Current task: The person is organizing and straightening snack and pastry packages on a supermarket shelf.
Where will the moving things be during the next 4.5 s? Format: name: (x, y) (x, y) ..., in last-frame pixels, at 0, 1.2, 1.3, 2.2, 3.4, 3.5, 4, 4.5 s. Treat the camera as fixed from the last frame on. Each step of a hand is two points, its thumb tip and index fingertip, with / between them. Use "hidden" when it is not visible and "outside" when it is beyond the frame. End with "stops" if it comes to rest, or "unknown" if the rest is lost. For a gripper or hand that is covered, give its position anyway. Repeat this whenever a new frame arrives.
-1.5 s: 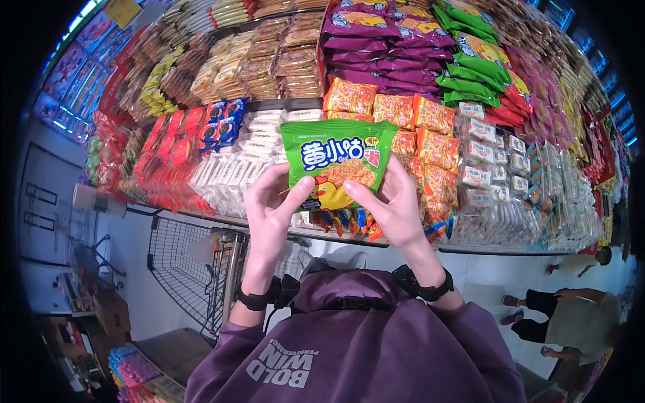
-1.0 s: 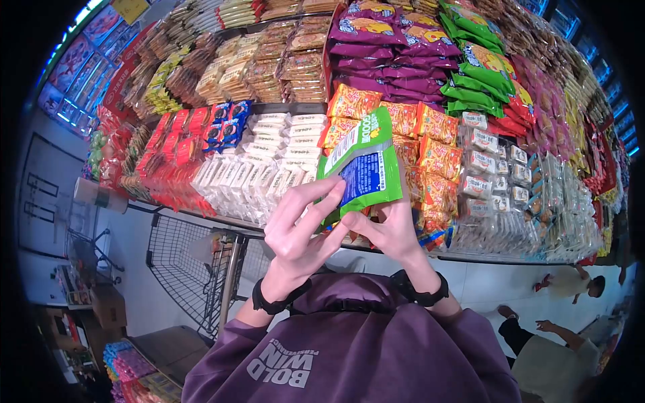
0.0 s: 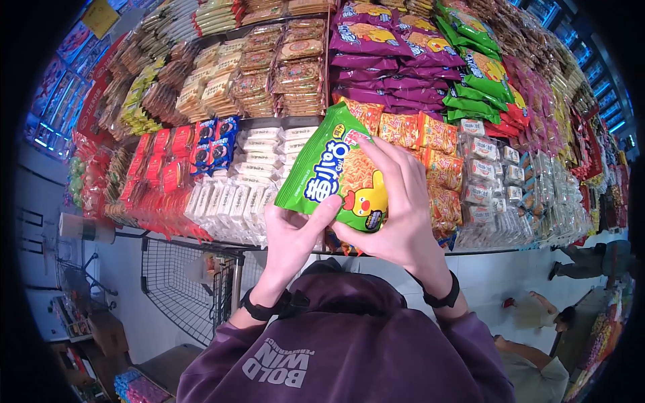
green noodle snack bag: (338, 169) (492, 77) (491, 75) (503, 66) (494, 62) (493, 63) (490, 65) (501, 68)
wire shopping cart: (188, 287) (192, 291) (193, 292) (219, 286) (248, 287) (250, 291) (266, 292) (409, 281)
left hand: (332, 198)/(327, 179) (245, 276)/(237, 281) (247, 275)/(239, 279) (277, 279)/(270, 281) (329, 283)/(323, 286) (333, 283)/(327, 286) (343, 282)/(334, 285) (530, 189)/(521, 155)
right hand: (342, 220)/(366, 142) (497, 104)/(500, 62) (495, 103)/(499, 60) (506, 95)/(511, 49) (504, 87)/(490, 45) (501, 87)/(490, 47) (498, 88)/(490, 50) (524, 76)/(512, 45)

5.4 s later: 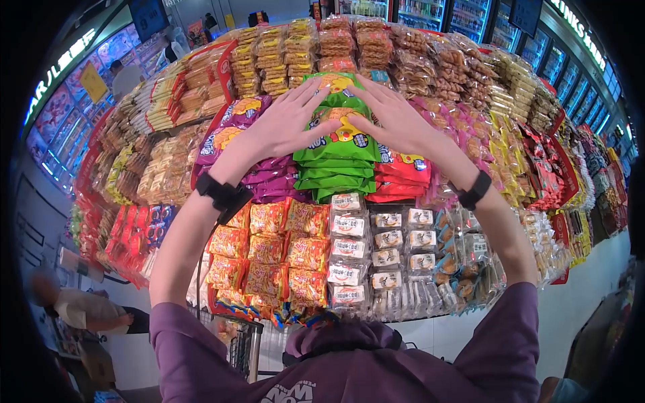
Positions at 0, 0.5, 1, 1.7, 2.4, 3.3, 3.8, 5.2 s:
left hand: (334, 128)/(326, 85) (342, 154)/(343, 106) (323, 180)/(340, 119) (307, 187)/(291, 186) (314, 190)/(297, 186) (315, 192)/(302, 178) (320, 182)/(331, 137) (307, 351)/(318, 343)
right hand: (353, 122)/(355, 86) (350, 157)/(342, 122) (354, 174)/(340, 127) (360, 190)/(380, 177) (367, 188)/(385, 175) (358, 189)/(378, 188) (346, 193)/(332, 147) (410, 287)/(410, 281)

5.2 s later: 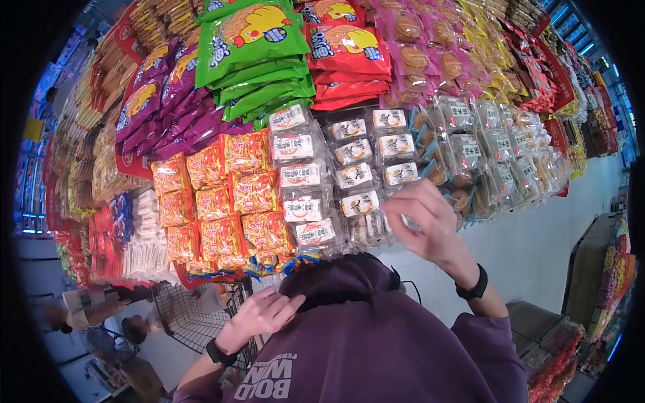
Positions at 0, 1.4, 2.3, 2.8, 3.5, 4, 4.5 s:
wire shopping cart: (202, 314) hidden hidden hidden (319, 281) (362, 300) (362, 287)

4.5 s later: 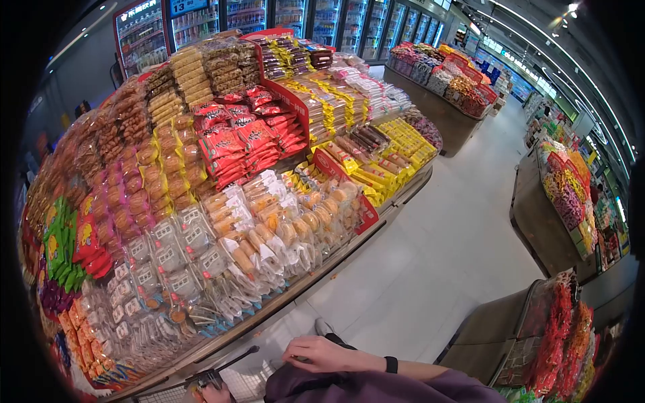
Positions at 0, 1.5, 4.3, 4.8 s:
wire shopping cart: (192, 391) (240, 399) hidden hidden
left hand: (222, 386)/(214, 387) (284, 337)/(281, 347) unknown
right hand: (292, 362)/(287, 358) (313, 360)/(297, 361) unknown

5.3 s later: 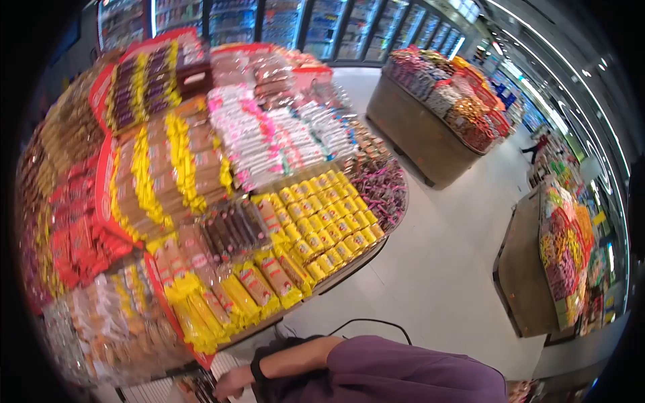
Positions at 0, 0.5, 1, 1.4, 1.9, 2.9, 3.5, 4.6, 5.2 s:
wire shopping cart: (171, 391) outside outside outside outside outside stops
small yellow and silver snack packet: hidden hidden hidden hidden hidden (191, 396) (232, 297) (238, 272) (230, 286)
left hand: (234, 400)/(224, 398) outside (197, 388)/(199, 391) (207, 369)/(210, 374) (205, 365)/(202, 364) outside/(184, 385) (227, 312)/(218, 297) (240, 294)/(225, 275) (233, 301)/(215, 282)
right hand: (237, 399)/(230, 399) (242, 386)/(237, 388) (246, 388)/(239, 388) (241, 385)/(236, 386) (237, 386)/(234, 384) (222, 388)/(214, 383) (246, 312)/(239, 286) (248, 285)/(244, 268) (244, 300)/(239, 270)

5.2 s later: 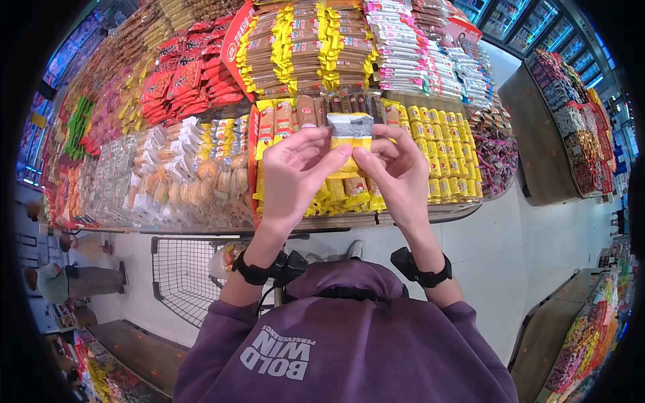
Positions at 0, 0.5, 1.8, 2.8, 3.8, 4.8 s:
small yellow and silver snack packet: (350, 139) (382, 135) (420, 152) (442, 164) (385, 165) (208, 114)
left hand: (347, 153)/(334, 132) (366, 165)/(365, 146) (416, 165)/(410, 149) (439, 174)/(432, 161) (375, 166)/(370, 170) (230, 139)/(234, 133)
right hand: (358, 156)/(366, 130) (379, 156)/(374, 151) (423, 164)/(419, 151) (451, 175)/(444, 168) (381, 179)/(387, 166) (210, 112)/(204, 99)

